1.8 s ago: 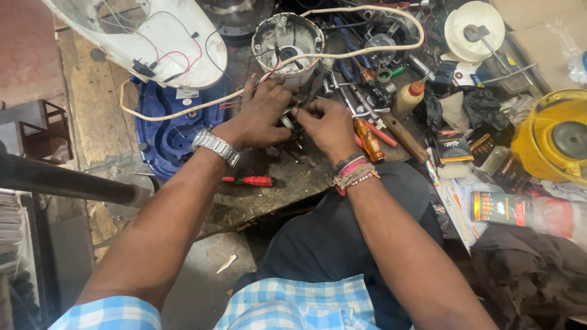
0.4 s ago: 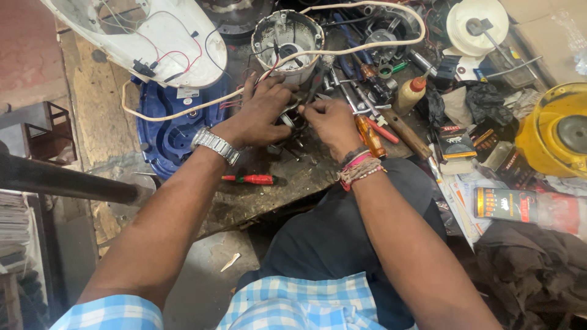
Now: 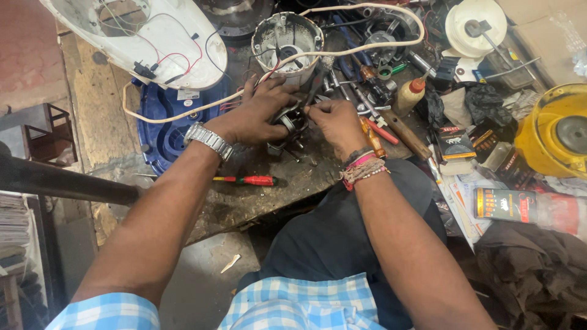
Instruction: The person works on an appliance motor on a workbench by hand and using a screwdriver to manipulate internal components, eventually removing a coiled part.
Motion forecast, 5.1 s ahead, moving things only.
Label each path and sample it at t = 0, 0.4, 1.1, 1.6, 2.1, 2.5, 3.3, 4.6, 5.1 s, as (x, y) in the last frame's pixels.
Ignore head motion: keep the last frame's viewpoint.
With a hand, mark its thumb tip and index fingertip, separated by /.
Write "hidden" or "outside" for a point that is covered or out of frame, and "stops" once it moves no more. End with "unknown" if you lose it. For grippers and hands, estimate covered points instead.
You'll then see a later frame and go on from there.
T-handle socket wrench: (367, 111) (367, 111) (367, 111) (367, 111) (353, 110) (354, 114) (326, 138) (359, 108) (359, 108)
right hand: (306, 108)/(307, 113) (301, 110)/(306, 112) (298, 112)/(304, 118) (316, 102)/(322, 100) (345, 120)/(356, 107) (340, 123)/(355, 115) (327, 139)/(316, 136) (309, 102)/(313, 104) (298, 112)/(303, 109)

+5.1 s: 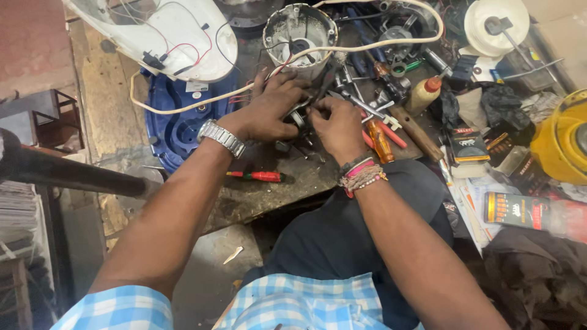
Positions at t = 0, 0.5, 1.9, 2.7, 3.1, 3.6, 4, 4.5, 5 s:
T-handle socket wrench: (366, 108) (366, 108) (363, 107) (341, 130) (330, 133) (341, 133) (353, 97) (368, 112) (368, 112)
right hand: (308, 110)/(313, 108) (308, 110)/(314, 110) (351, 128)/(367, 119) (343, 134)/(347, 125) (330, 140)/(326, 128) (344, 155)/(337, 139) (357, 123)/(360, 108) (318, 107)/(323, 113) (314, 107)/(322, 114)

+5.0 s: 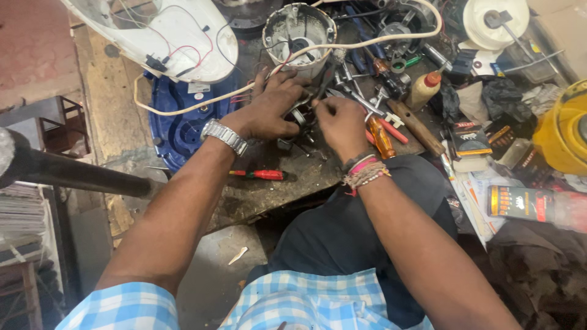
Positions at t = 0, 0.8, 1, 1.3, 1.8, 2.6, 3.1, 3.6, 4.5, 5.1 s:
long thin bolt: hidden hidden hidden hidden (312, 111) (316, 153) hidden hidden (283, 164) (283, 164)
long thin bolt: (302, 149) (302, 149) (302, 149) (302, 149) (302, 149) (302, 149) (296, 148) (290, 155) (280, 168) (280, 168)
left hand: (295, 129)/(303, 97) (293, 128)/(304, 94) (295, 128)/(304, 95) (296, 128)/(305, 95) (294, 129)/(303, 95) (295, 124)/(304, 94) (300, 119)/(305, 90) (298, 120)/(306, 88) (296, 129)/(302, 94) (271, 81)/(276, 53)
right hand: (315, 102)/(322, 110) (317, 103)/(315, 102) (316, 106)/(317, 103) (322, 105)/(318, 107) (320, 119)/(327, 122) (334, 163)/(334, 157) (300, 154)/(315, 146) (300, 168)/(309, 160) (328, 130)/(336, 128) (327, 120)/(330, 117)

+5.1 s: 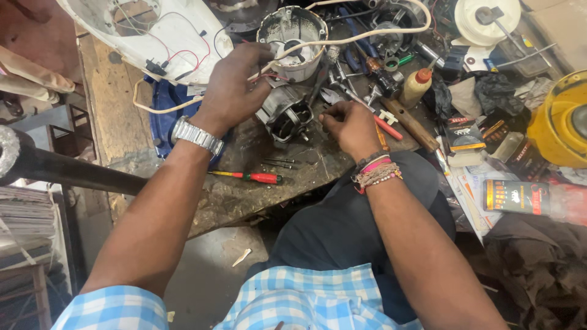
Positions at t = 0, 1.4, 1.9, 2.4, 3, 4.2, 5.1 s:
right hand: (323, 117)/(326, 114) (321, 115)/(327, 114) (322, 115)/(328, 115) (322, 112)/(328, 112) (305, 119)/(319, 103) (276, 140)/(310, 88) (279, 129)/(316, 104)

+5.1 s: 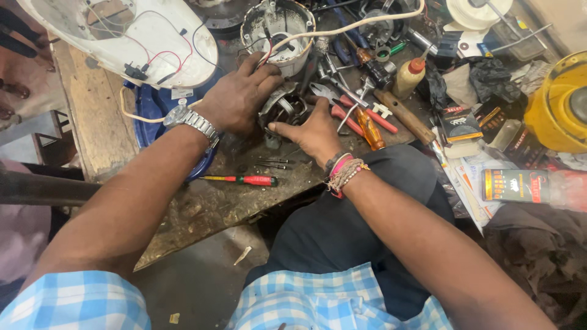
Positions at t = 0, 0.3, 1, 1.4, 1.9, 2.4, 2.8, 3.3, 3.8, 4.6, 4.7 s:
T-handle socket wrench: (356, 101) (356, 101) (356, 101) (356, 101) (359, 98) (352, 91) (330, 130) (332, 134) stops
left hand: (261, 120)/(280, 78) (259, 118)/(280, 79) (260, 121)/(281, 78) (257, 113)/(281, 77) (256, 113)/(281, 77) (256, 115)/(282, 78) (258, 115)/(284, 77) (260, 119)/(285, 77) (257, 118)/(285, 77) (283, 129)/(283, 76) (283, 130)/(283, 75)
right hand: (272, 127)/(309, 100) (270, 125)/(318, 83) (259, 126)/(303, 85) (287, 127)/(319, 84) (369, 107)/(363, 101) (366, 102)/(377, 91) (344, 144)/(335, 131) (328, 85)/(327, 80) (338, 89)/(338, 84) (337, 86)/(340, 67) (334, 89)/(342, 65)

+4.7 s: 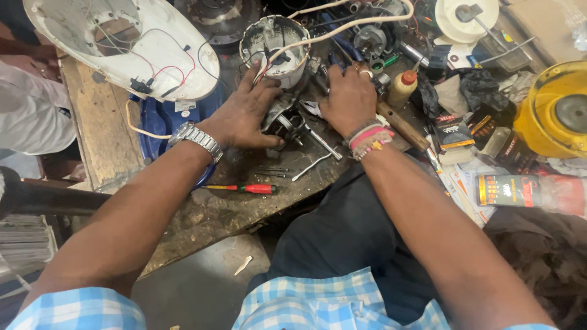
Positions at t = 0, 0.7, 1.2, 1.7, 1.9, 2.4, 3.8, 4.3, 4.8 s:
chrome ratchet handle: (321, 80) (331, 77) (330, 82) (293, 87) (288, 62) (295, 60) (322, 104) stops
left hand: (277, 142)/(277, 89) (280, 131)/(250, 93) (280, 134)/(249, 70) (278, 139)/(251, 87) (279, 139)/(252, 90) (281, 139)/(261, 82) (277, 131)/(256, 77) stops
right hand: (327, 101)/(335, 77) (337, 82)/(350, 65) (331, 95)/(333, 71) (304, 92)/(292, 78) (300, 88)/(294, 75) (310, 79)/(305, 62) (286, 140)/(298, 129) (288, 142)/(300, 132) (287, 141)/(299, 134)

